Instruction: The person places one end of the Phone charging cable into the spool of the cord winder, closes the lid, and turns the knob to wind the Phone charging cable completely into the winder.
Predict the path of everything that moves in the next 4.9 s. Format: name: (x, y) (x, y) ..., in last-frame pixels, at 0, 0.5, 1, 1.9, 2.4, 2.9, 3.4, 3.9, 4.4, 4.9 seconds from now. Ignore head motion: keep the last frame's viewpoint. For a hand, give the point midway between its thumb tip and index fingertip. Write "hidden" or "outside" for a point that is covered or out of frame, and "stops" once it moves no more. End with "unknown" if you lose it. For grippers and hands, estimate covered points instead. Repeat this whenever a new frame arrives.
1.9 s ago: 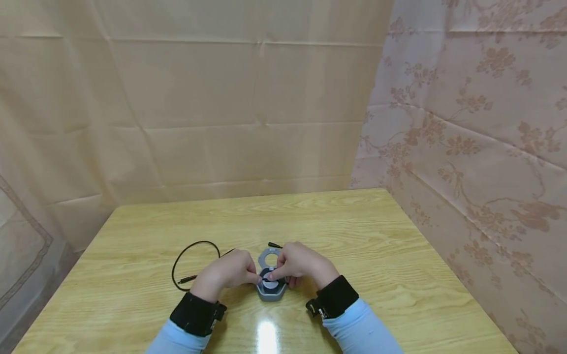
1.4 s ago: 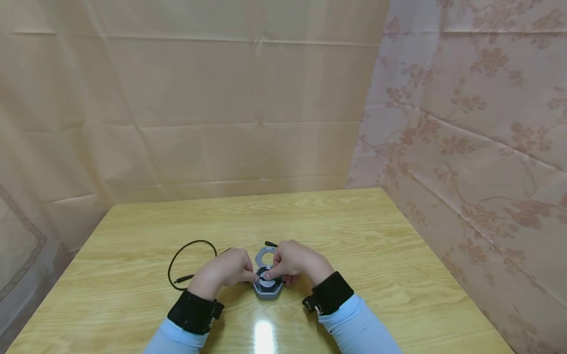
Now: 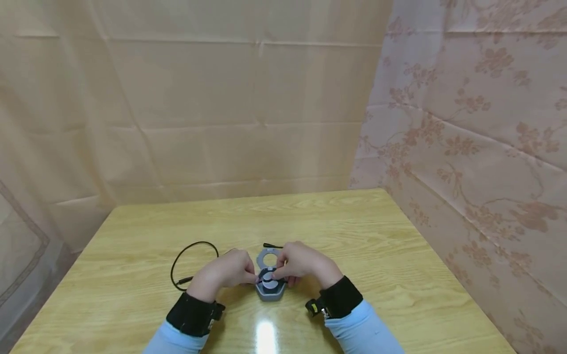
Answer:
left hand: (256, 282) (261, 271) (260, 283) (261, 281) (258, 281) (256, 281) (257, 280) (257, 279) (256, 260) (252, 251)
right hand: (277, 277) (285, 262) (287, 273) (290, 280) (293, 276) (292, 275) (291, 275) (289, 275) (286, 274) (286, 262)

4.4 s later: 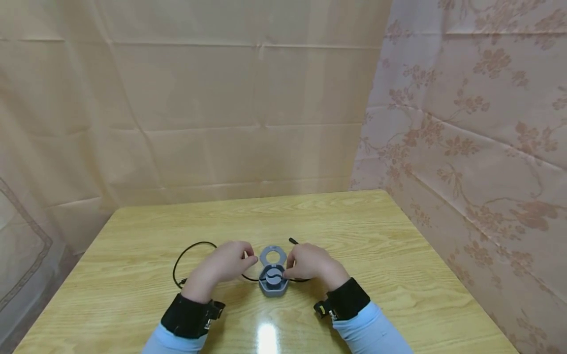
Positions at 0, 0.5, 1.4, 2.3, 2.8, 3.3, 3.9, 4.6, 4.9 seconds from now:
left hand: (257, 261) (254, 252) (257, 235) (262, 245) (265, 250) stops
right hand: (287, 275) (288, 263) (286, 266) (281, 276) stops

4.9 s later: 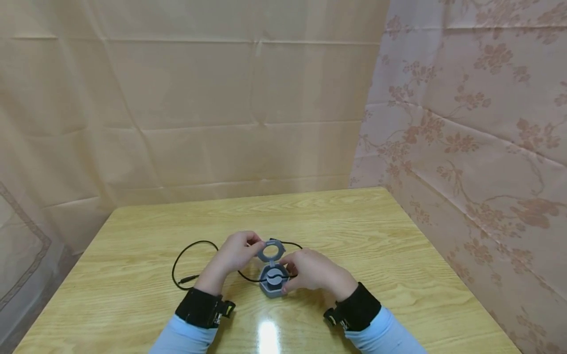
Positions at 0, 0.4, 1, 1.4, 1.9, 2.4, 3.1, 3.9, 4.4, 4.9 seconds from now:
left hand: (265, 246) (265, 251) (268, 256) (268, 260) (271, 273) (271, 282) (269, 279) (277, 269) (277, 281) (278, 282)

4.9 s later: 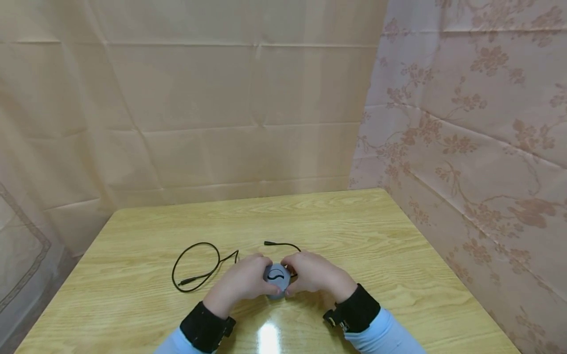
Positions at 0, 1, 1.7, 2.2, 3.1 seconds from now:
gray hexagonal cord winder: (277, 278) (277, 281) (279, 280) (280, 281) (269, 261)
left hand: (278, 284) (275, 270) (283, 280) (282, 283) (272, 261)
right hand: (284, 283) (286, 270) (288, 270) (289, 273) (289, 251)

